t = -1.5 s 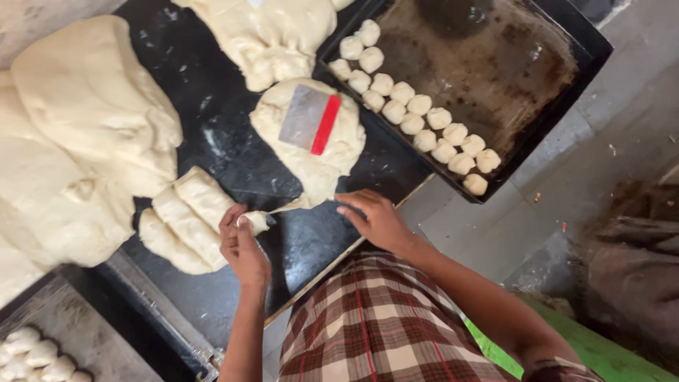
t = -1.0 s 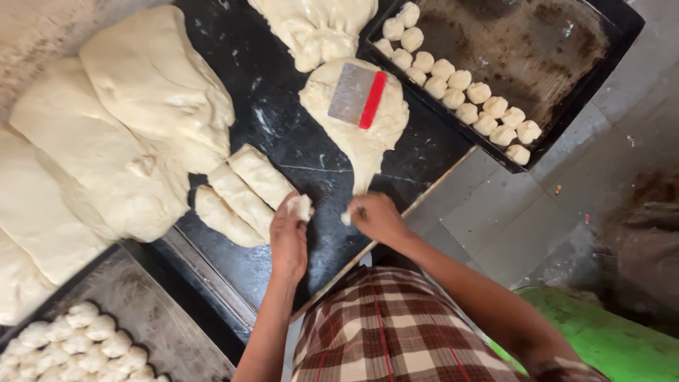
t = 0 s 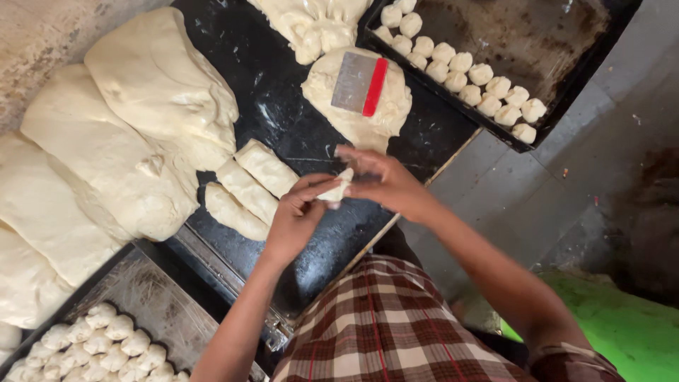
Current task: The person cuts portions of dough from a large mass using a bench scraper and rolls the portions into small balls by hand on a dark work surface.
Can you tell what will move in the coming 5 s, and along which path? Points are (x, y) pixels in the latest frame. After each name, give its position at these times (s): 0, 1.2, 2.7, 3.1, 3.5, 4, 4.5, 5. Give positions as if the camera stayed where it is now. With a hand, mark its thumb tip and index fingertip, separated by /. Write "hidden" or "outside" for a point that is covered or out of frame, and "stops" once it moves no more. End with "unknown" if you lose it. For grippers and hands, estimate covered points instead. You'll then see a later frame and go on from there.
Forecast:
red-handled bench scraper: (360, 84) (360, 84) (360, 84) (360, 84) (360, 84) (360, 84) (340, 82) (310, 190)
long dough strip: (267, 168) (267, 168) (327, 246) (397, 159) (384, 167) (369, 180) (365, 180) (373, 172)
small dough piece: (336, 188) (391, 126) hidden hidden hidden hidden hidden hidden
left hand: (326, 205)/(341, 181) (399, 70)/(376, 59) (339, 245)/(319, 220) (387, 175)/(383, 158) (351, 201)/(338, 173) (309, 225)/(309, 206) (314, 232)/(302, 212) (312, 234)/(306, 220)
right hand: (352, 191)/(339, 169) (436, 91)/(422, 67) (317, 231)/(313, 206) (413, 141)/(433, 114) (375, 219)/(376, 171) (333, 258)/(329, 212) (338, 92)/(378, 45) (307, 189)/(312, 166)

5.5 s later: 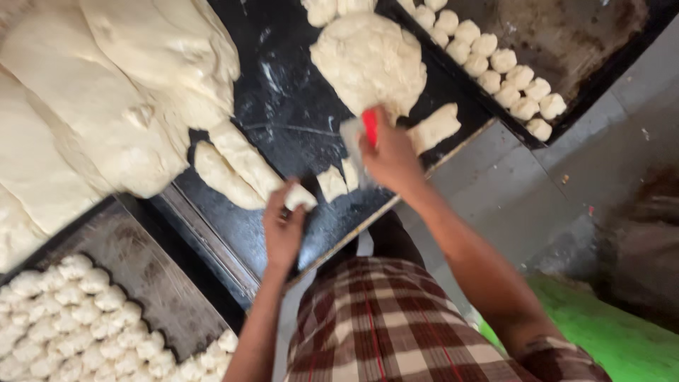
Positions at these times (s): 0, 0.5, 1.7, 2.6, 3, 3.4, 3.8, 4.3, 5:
red-handled bench scraper: (360, 140) (390, 144) (386, 52) stops
small dough piece: (300, 197) (297, 167) (403, 103) (397, 103) (450, 94) (443, 91) (452, 44) (483, 14) (479, 12)
small dough piece: (332, 184) (332, 184) (332, 184) (332, 184) (332, 184) (332, 184) (332, 184) (338, 190) (390, 147)
left hand: (300, 201)/(293, 181) (286, 179)/(284, 154) (401, 111)/(405, 94) (404, 100)/(390, 90) (455, 109)/(450, 40) (450, 87)/(450, 74) (465, 48)/(444, 37) (351, 178)/(340, 161) (396, 151)/(387, 131)
right hand: (364, 138)/(373, 120) (384, 138)/(400, 113) (429, 117)/(424, 100) (423, 131)/(421, 127) (467, 92)/(458, 70) (469, 94)/(470, 76) (481, 74)/(478, 47) (502, 10)/outside (412, 138)/(398, 128)

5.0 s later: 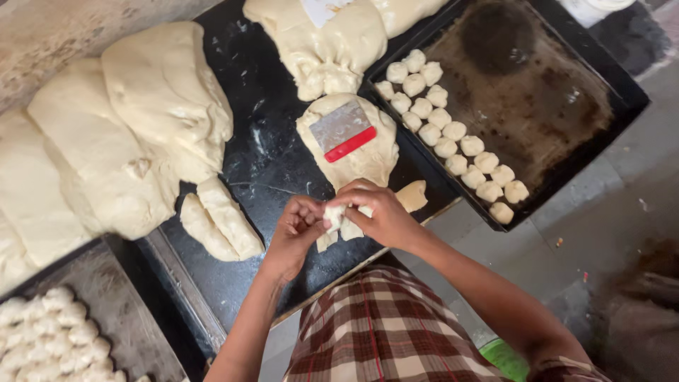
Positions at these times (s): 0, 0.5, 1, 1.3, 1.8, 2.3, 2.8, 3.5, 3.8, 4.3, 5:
small dough piece: (334, 215) (313, 220) (262, 206) (282, 221) (311, 225) (348, 197) (376, 199) (448, 112) stops
small dough piece: (326, 240) (326, 240) (326, 240) (326, 240) (326, 240) (326, 240) (321, 234) (313, 226) (310, 205) (295, 224) (298, 228)
left hand: (328, 226)/(322, 208) (313, 227)/(317, 202) (258, 207)/(257, 187) (283, 221)/(287, 200) (301, 222)/(315, 209) (343, 199)/(349, 175) (379, 178)/(376, 152) (322, 240)/(314, 227) (296, 205)/(294, 199) (277, 233)/(285, 204) (285, 250)/(297, 229)
right hand: (347, 214)/(334, 205) (321, 226)/(312, 211) (320, 209)/(319, 197) (291, 230)/(291, 217) (318, 227)/(313, 212) (361, 221)/(358, 199) (395, 207)/(396, 175) (365, 200)/(365, 188) (342, 203)/(351, 192) (293, 230)/(284, 222) (304, 235)/(308, 217)

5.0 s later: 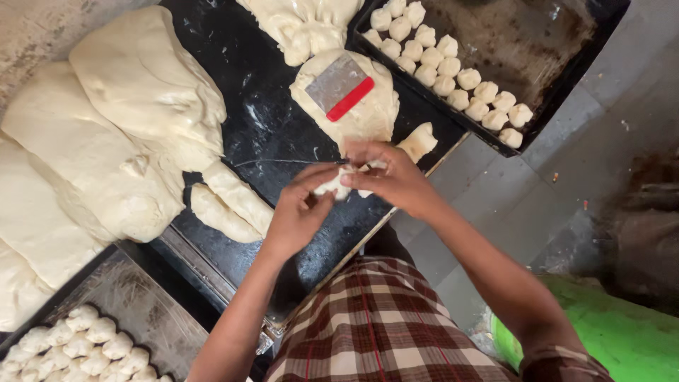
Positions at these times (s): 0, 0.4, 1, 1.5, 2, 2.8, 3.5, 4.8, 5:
small dough piece: (335, 185) (324, 152) (403, 150) (487, 44) (471, 57) stops
small dough piece: (372, 182) (372, 182) hidden hidden (366, 182) (342, 187) (343, 189) (492, 65) (492, 65)
small dough piece: (394, 161) (394, 161) (394, 161) (394, 161) (394, 161) (394, 161) hidden (408, 179) (386, 166)
left hand: (334, 199)/(343, 174) (338, 169)/(332, 148) (413, 142)/(419, 115) (449, 127)/(421, 79) (373, 183)/(359, 173) (341, 214)/(318, 167) (352, 198)/(349, 181) (412, 187)/(403, 175) (383, 179)/(368, 142)
right hand: (349, 182)/(348, 164) (379, 168)/(374, 147) (418, 131)/(413, 120) (496, 43)/(504, 18) (394, 143)/(386, 138) (344, 191)/(337, 169) (366, 188)/(358, 173) (457, 106)/(453, 108) (395, 166)/(384, 149)

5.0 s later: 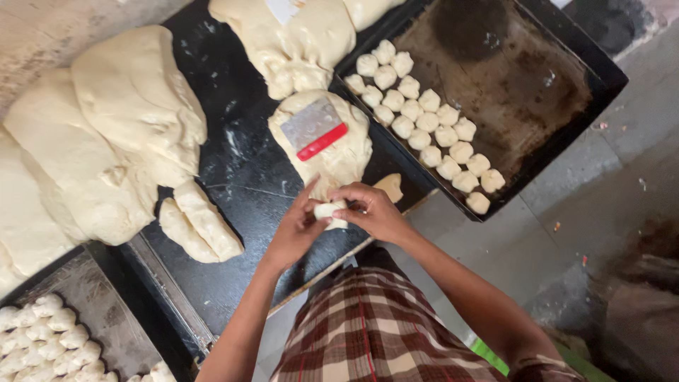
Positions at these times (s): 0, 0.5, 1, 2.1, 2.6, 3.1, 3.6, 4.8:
small dough piece: (331, 212) (286, 222) (274, 220) (345, 201) (487, 141) (481, 131) stops
small dough piece: (388, 188) (388, 188) (388, 188) (388, 188) (388, 188) (378, 192) (333, 205) (240, 199)
left hand: (326, 224)/(318, 186) (274, 230)/(275, 210) (268, 242)/(263, 227) (333, 212)/(352, 189) (397, 194)/(381, 142) (373, 207)/(369, 195) (311, 215)/(307, 210) (226, 206)/(221, 190)
right hand: (337, 215)/(331, 197) (283, 233)/(269, 222) (269, 236)/(267, 220) (353, 206)/(355, 189) (481, 151)/(500, 127) (385, 188)/(376, 172) (314, 244)/(314, 204) (282, 205)/(275, 187)

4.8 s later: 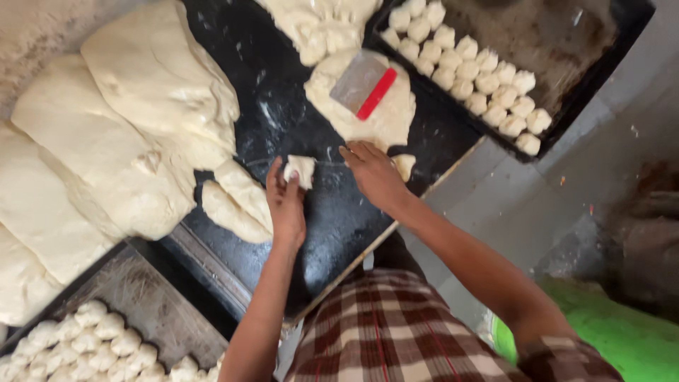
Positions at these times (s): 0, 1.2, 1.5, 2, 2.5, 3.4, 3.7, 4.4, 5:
small dough piece: (300, 171) (347, 172) (356, 170) (407, 144) (461, 124) (554, 83) stops
small dough piece: (403, 166) (403, 166) (403, 166) (403, 166) (411, 158) (425, 144) (415, 144) (350, 160) (343, 165)
left hand: (294, 176)/(283, 162) (355, 184)/(364, 158) (360, 171)/(357, 160) (413, 142)/(408, 129) (479, 127)/(499, 100) (416, 158)/(418, 141) (403, 160)/(404, 142) (344, 171)/(326, 139) (344, 165)/(340, 149)
right hand: (352, 168)/(345, 149) (369, 165)/(359, 146) (372, 176)/(367, 165) (439, 148)/(436, 136) (494, 109)/(489, 74) (504, 101)/(497, 85) (428, 142)/(419, 129) (371, 201)/(363, 170) (386, 178)/(397, 136)

